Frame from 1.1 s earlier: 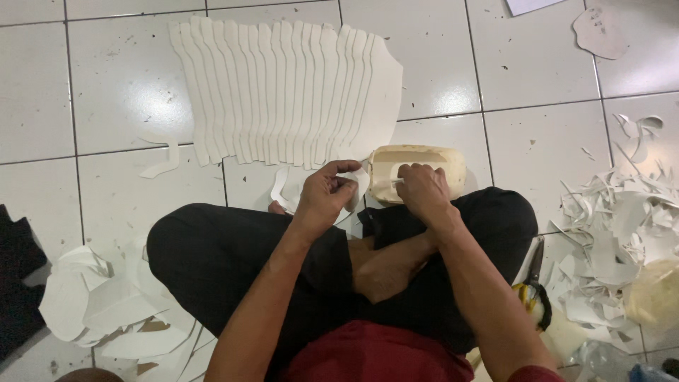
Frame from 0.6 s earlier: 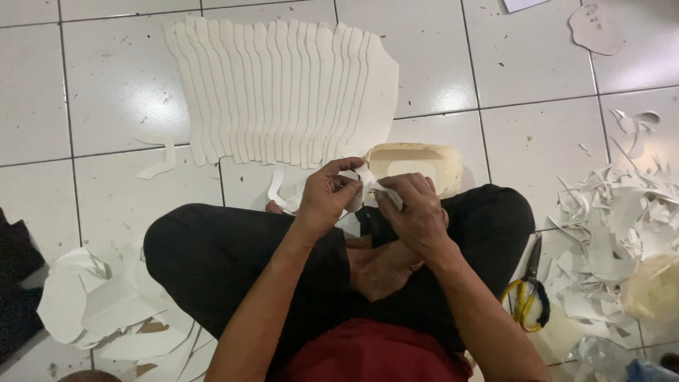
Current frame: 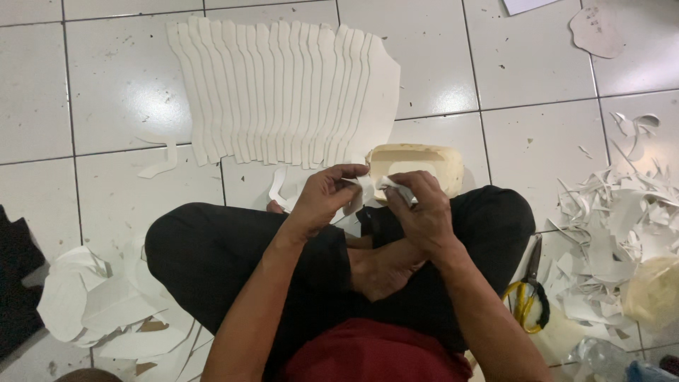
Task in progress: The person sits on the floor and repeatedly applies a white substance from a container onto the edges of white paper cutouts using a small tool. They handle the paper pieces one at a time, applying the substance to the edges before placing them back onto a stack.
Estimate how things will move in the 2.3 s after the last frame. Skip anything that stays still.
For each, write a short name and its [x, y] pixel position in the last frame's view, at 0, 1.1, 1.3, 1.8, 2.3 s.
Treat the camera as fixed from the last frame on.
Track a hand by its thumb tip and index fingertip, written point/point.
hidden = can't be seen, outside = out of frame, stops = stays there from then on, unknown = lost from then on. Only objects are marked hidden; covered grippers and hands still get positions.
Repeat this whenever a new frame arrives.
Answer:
left hand: [359, 189]/[363, 170] [362, 190]/[366, 168] [363, 192]/[369, 169] [368, 198]/[372, 168] [365, 203]/[371, 174]

